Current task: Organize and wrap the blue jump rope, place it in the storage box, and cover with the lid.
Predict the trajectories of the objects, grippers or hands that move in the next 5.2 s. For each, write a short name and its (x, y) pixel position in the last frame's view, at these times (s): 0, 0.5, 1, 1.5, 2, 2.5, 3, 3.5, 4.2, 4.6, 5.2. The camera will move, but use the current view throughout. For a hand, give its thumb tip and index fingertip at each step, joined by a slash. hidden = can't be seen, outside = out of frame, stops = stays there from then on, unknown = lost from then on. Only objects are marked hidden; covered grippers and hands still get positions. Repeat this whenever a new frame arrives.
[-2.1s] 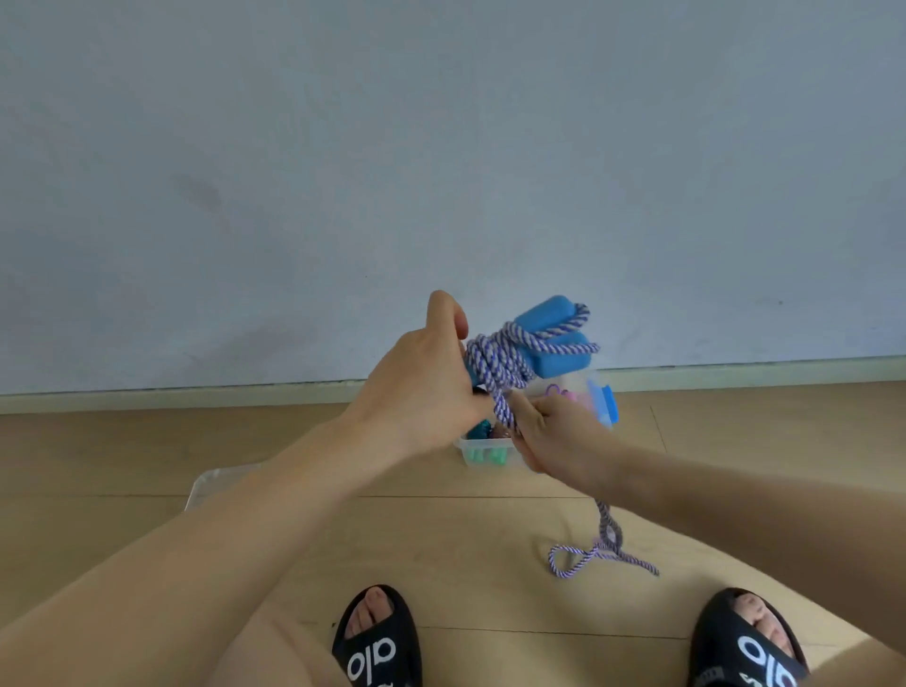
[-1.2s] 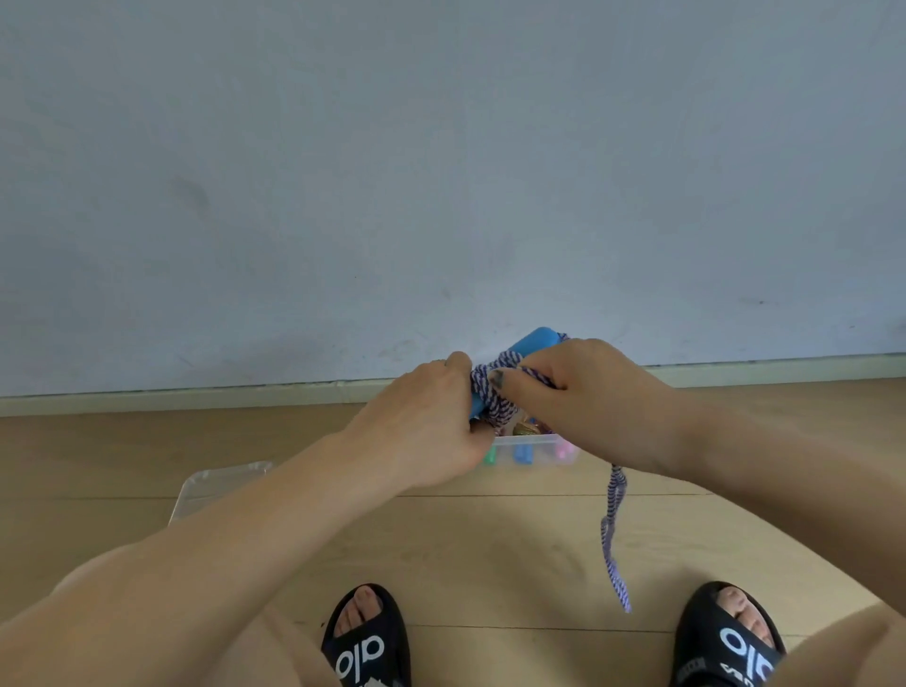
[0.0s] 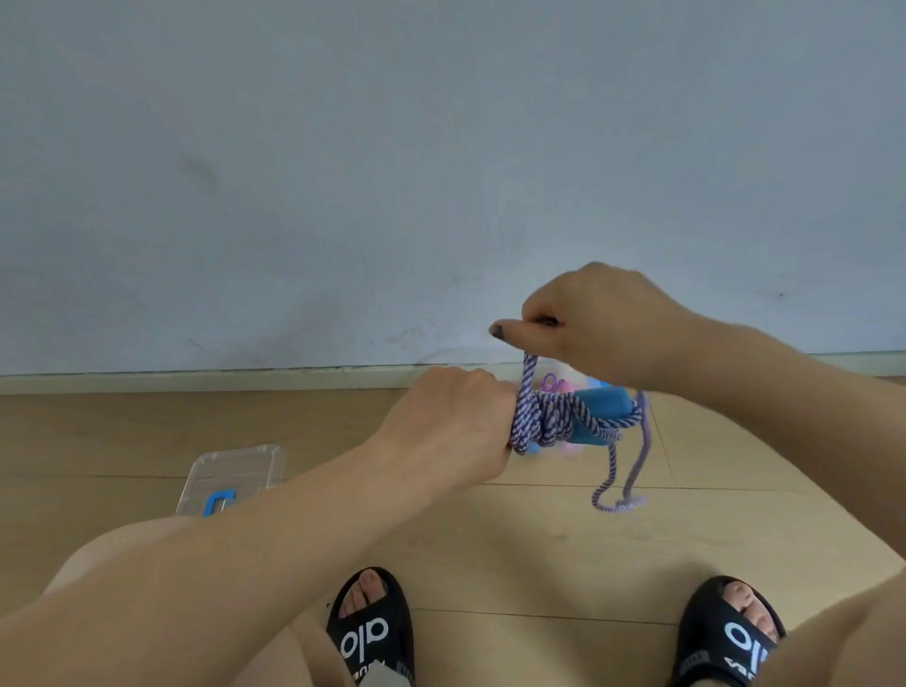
blue-handled striped jump rope: (546, 419) (551, 392) (482, 372) (567, 430) (467, 340) (535, 419) (476, 358) (512, 414) (526, 408) (522, 400) (515, 389)
left hand: (509, 407)/(501, 407) (520, 414)/(503, 356) (436, 382)/(427, 366) (541, 440)/(528, 416) (444, 364)/(433, 370) (508, 432)/(497, 413) (448, 379)/(438, 383) (461, 414)/(471, 379) (562, 438)/(497, 401) (546, 408)/(484, 396) (529, 395)/(486, 384)
right hand: (492, 316)/(571, 336) (507, 370)/(530, 387) (496, 381)/(552, 413) (516, 323)/(589, 330) (524, 378)/(572, 422) (525, 342)/(592, 354) (521, 365)/(585, 392) (501, 363)/(559, 393) (498, 348)/(526, 378) (520, 332)/(561, 359) (567, 359)/(544, 370)

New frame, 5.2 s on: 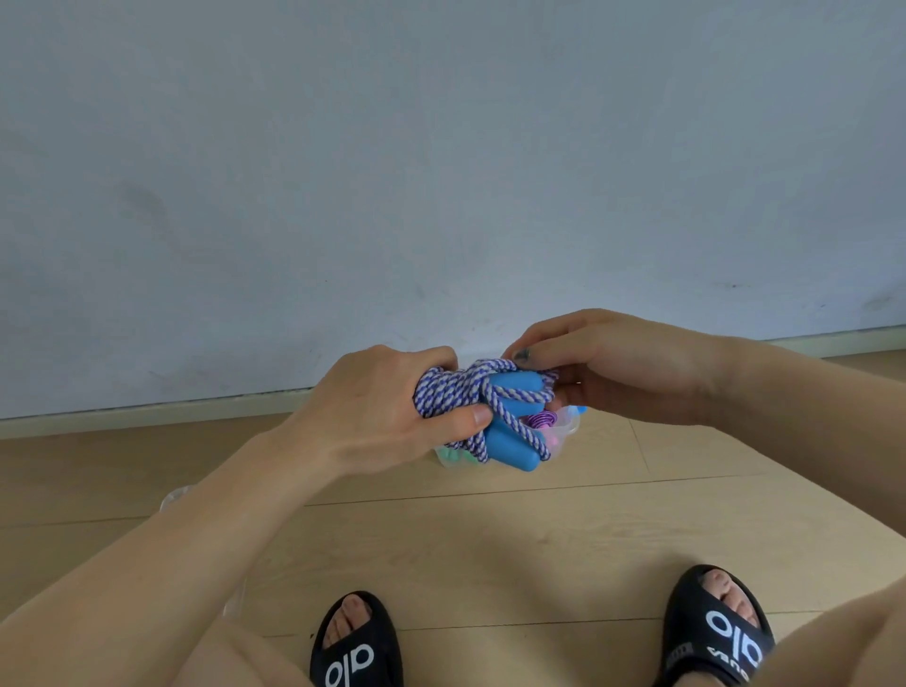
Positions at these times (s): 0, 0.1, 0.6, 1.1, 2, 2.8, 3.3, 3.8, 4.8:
blue-handled striped jump rope: (470, 404) (469, 406) (457, 367) (459, 357) (470, 383) (462, 362) (459, 364) (466, 359) (471, 382)
left hand: (482, 409)/(441, 400) (481, 416)/(448, 397) (462, 360)/(444, 367) (466, 353)/(476, 310) (481, 377)/(483, 323) (463, 356)/(458, 330) (460, 355)/(452, 330) (465, 348)/(457, 345) (477, 349)/(463, 364)
right hand: (519, 369)/(497, 382) (512, 379)/(493, 385) (512, 372)/(497, 366) (498, 372)/(492, 319) (540, 318)/(522, 311) (500, 374)/(501, 360) (496, 366)/(489, 347) (495, 366)/(504, 354) (471, 330)/(480, 332)

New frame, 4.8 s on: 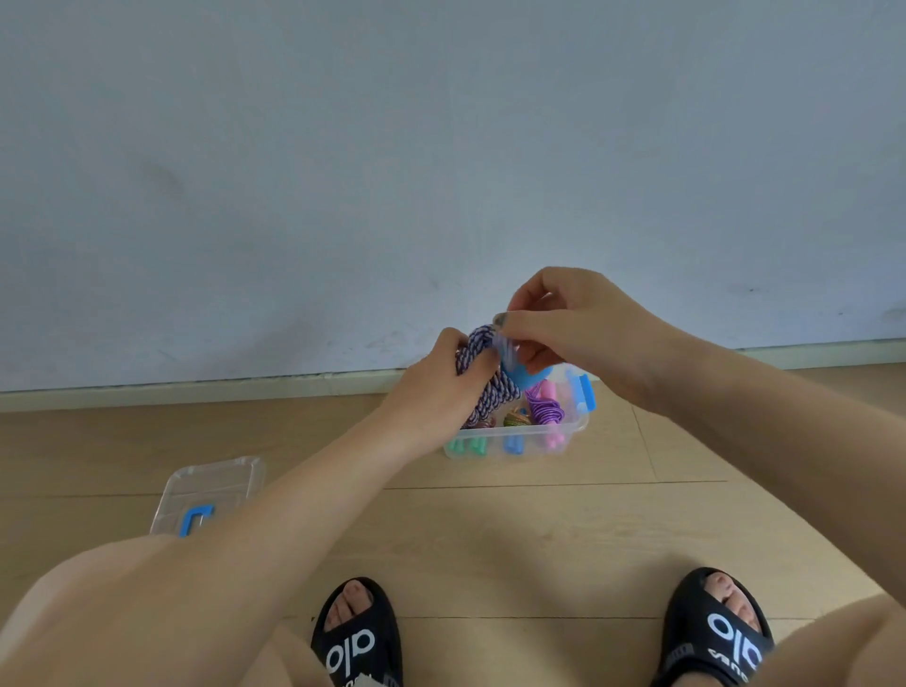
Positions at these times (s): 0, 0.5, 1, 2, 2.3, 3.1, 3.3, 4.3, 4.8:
blue-handled striped jump rope: (490, 374) (489, 370) (512, 347) (500, 392) (497, 402) stops
clear plastic lid with blue handle: (201, 516) (201, 516) (201, 516) (201, 516) (201, 516) (242, 469) (277, 402) (514, 366) (509, 370)
left hand: (497, 341)/(480, 356) (485, 354)/(495, 370) (485, 328)/(504, 354) (383, 375)/(386, 382) (260, 470)/(240, 470) (295, 498)/(288, 484) (328, 446)/(329, 430) (487, 405)/(506, 397) (503, 419)/(494, 403)
right hand: (495, 321)/(503, 324) (513, 347)/(523, 373) (513, 348)/(510, 355) (449, 369)/(444, 359) (322, 446)/(331, 437) (335, 439)/(358, 434) (396, 351)/(405, 368) (580, 376)/(587, 393) (573, 382)/(581, 377)

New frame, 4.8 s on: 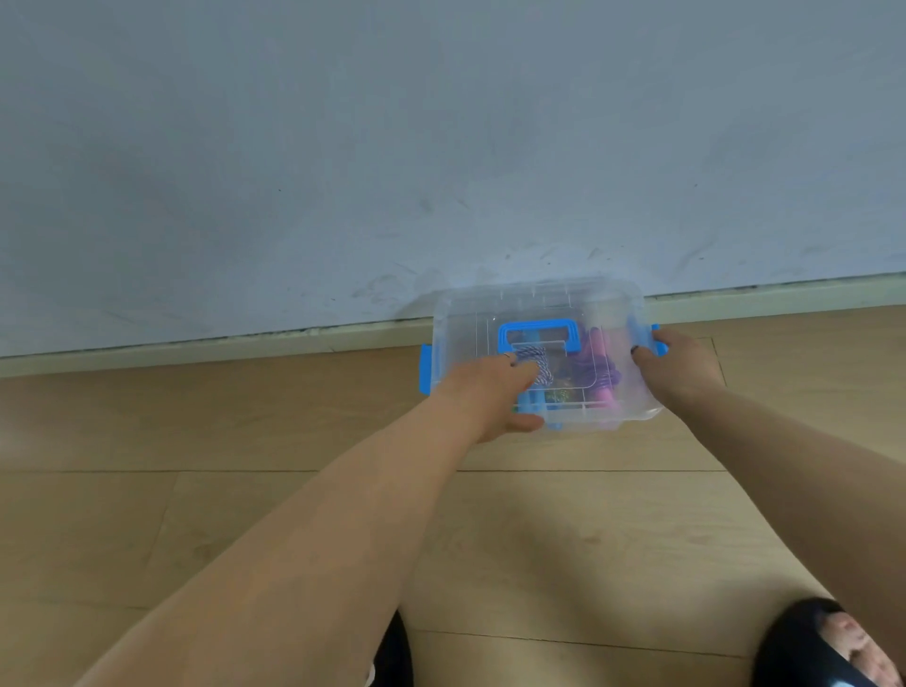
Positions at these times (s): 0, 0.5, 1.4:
left hand: (535, 406)/(522, 381) (427, 373)/(428, 347) (433, 368)/(426, 373)

